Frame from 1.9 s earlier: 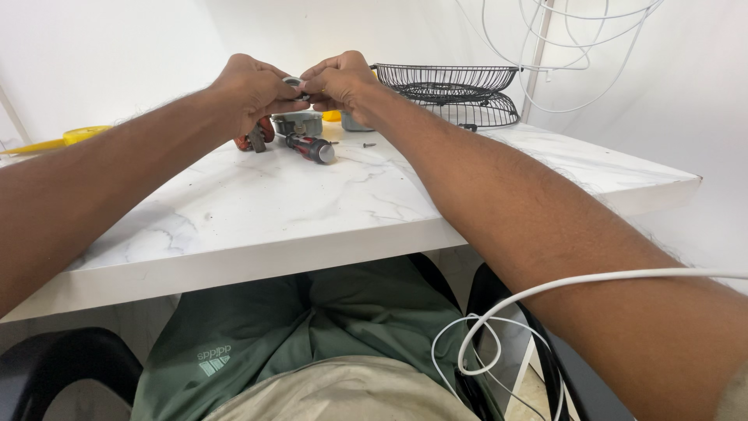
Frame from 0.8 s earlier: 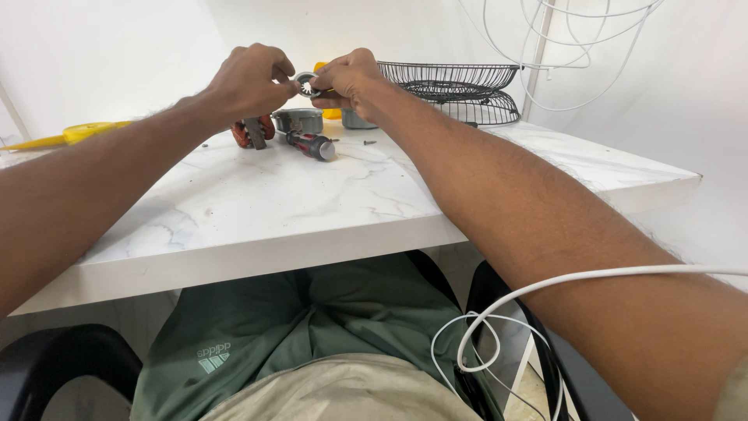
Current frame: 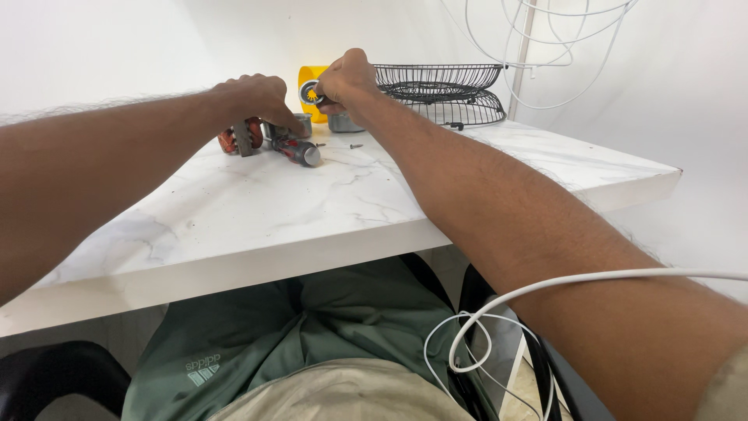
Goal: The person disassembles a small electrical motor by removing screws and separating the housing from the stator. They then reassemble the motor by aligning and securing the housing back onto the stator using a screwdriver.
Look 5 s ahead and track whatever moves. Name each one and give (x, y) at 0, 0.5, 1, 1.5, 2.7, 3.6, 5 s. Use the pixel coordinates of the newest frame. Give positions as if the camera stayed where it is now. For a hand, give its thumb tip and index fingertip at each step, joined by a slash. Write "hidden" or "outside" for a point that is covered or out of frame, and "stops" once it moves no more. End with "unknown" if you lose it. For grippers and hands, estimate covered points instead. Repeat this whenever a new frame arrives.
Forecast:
small metal bearing retainer ring: (311, 92) (314, 81) (295, 86) hidden hidden hidden hidden
grey metal motor housing cup: (291, 126) (298, 100) (275, 80) (289, 89) (283, 95) (276, 90) (269, 86)
left hand: (303, 141)/(270, 123) (308, 129)/(275, 71) (283, 120)/(254, 61) (291, 115)/(268, 53) (285, 115)/(274, 79) (280, 92)/(261, 70) (269, 125)/(265, 53)
right hand: (317, 86)/(320, 86) (320, 76)/(324, 72) (301, 80)/(305, 75) (305, 81)/(303, 85) (331, 73)/(296, 88) (286, 89)/(278, 75) (278, 89)/(275, 86)

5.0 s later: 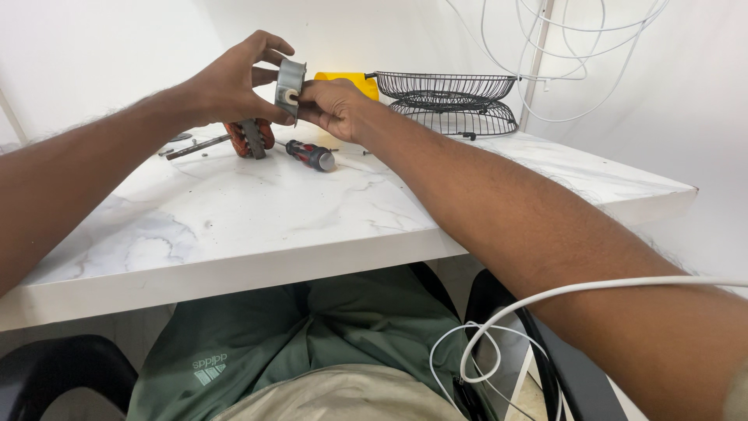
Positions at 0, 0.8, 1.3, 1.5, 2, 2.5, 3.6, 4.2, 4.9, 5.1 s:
left hand: (286, 127)/(285, 56) (282, 124)/(291, 63) (280, 124)/(288, 64) (286, 126)/(292, 64) (281, 124)/(286, 67) (284, 122)/(287, 72) (278, 124)/(282, 75) stops
right hand: (294, 91)/(292, 89) (276, 94)/(288, 89) (275, 88)/(286, 82) (279, 87)/(294, 86) (283, 90)/(291, 83) (284, 89)/(295, 84) (281, 97)/(276, 81) (280, 100)/(281, 81) (280, 95)/(283, 80) (279, 90)/(291, 79)

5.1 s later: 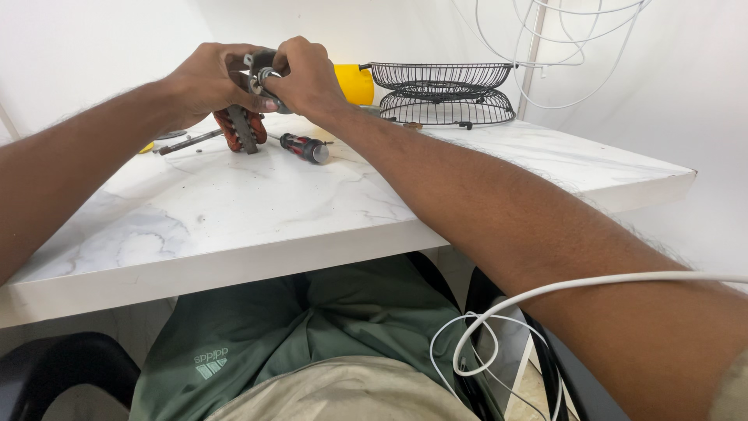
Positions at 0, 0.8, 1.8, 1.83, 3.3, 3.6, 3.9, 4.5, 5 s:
left hand: (271, 114)/(274, 71) (267, 115)/(275, 69) (265, 114)/(272, 65) (264, 114)/(272, 66) (268, 112)/(272, 59) (270, 115)/(276, 68) (266, 112)/(268, 63) (266, 110)/(273, 58) (267, 109)/(270, 55)

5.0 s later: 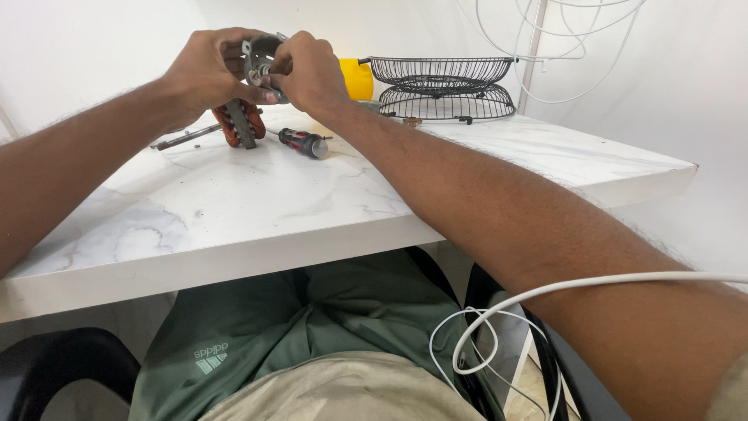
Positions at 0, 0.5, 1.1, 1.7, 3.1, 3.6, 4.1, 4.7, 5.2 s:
small metal bearing retainer ring: (267, 71) (266, 73) (261, 69) (267, 65) (276, 56) (300, 61) (305, 76) (309, 81) (335, 81)
grey metal motor housing cup: (267, 68) (267, 70) (260, 61) (265, 61) (276, 48) (299, 54) (305, 68) (302, 78) (334, 75)
left hand: (266, 106)/(269, 51) (265, 109)/(269, 54) (260, 98)/(261, 49) (265, 85)/(269, 53) (269, 82)/(266, 30) (286, 79)/(265, 40) (253, 56)/(257, 69) (249, 137)/(229, 102) (247, 140)/(224, 116)
right hand: (269, 80)/(276, 73) (269, 83)/(273, 80) (259, 67)/(264, 84) (270, 53)/(285, 77) (270, 44)/(277, 62) (296, 53)/(309, 60) (309, 67)/(312, 70) (314, 47)/(311, 66) (364, 70)/(341, 79)

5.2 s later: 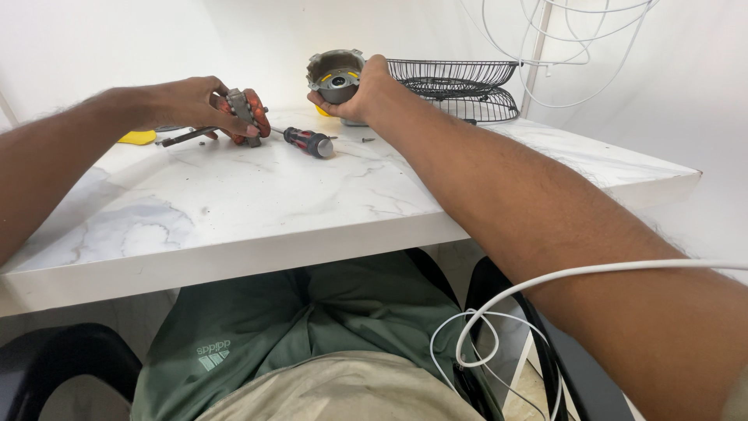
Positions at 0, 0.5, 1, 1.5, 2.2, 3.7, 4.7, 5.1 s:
small metal bearing retainer ring: (338, 82) (332, 78) (327, 79) (321, 82) hidden hidden hidden hidden
grey metal motor housing cup: (337, 76) (328, 73) (322, 75) (316, 78) (300, 89) (291, 93) stops
copper-wound stator with rotor shaft: (244, 117) (244, 119) (246, 118) (243, 114) (260, 86) (271, 89) stops
left hand: (249, 138)/(225, 114) (247, 132)/(226, 103) (247, 127)/(232, 110) (237, 130)/(227, 104) (254, 106)/(249, 73) (264, 120)/(247, 79) (257, 120)/(249, 68) (257, 119)/(248, 68)
right hand: (367, 72)/(343, 80) (351, 56)/(322, 64) (344, 54)/(314, 67) (335, 54)/(312, 69) (305, 60)/(287, 82) (285, 57)/(275, 82) (281, 56)/(271, 81) (277, 54)/(276, 83)

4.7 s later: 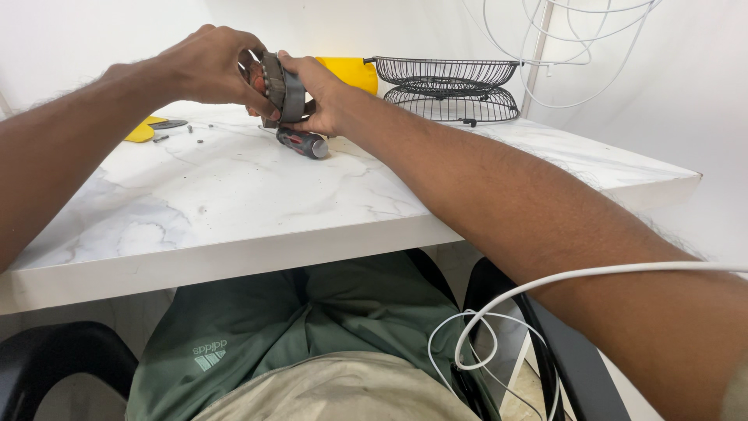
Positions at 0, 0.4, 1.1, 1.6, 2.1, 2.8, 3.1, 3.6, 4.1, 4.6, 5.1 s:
left hand: (259, 118)/(251, 66) (259, 117)/(251, 65) (268, 119)/(256, 61) (270, 122)/(257, 74) (268, 123)/(260, 78) (267, 114)/(256, 67) (266, 114)/(255, 63) stops

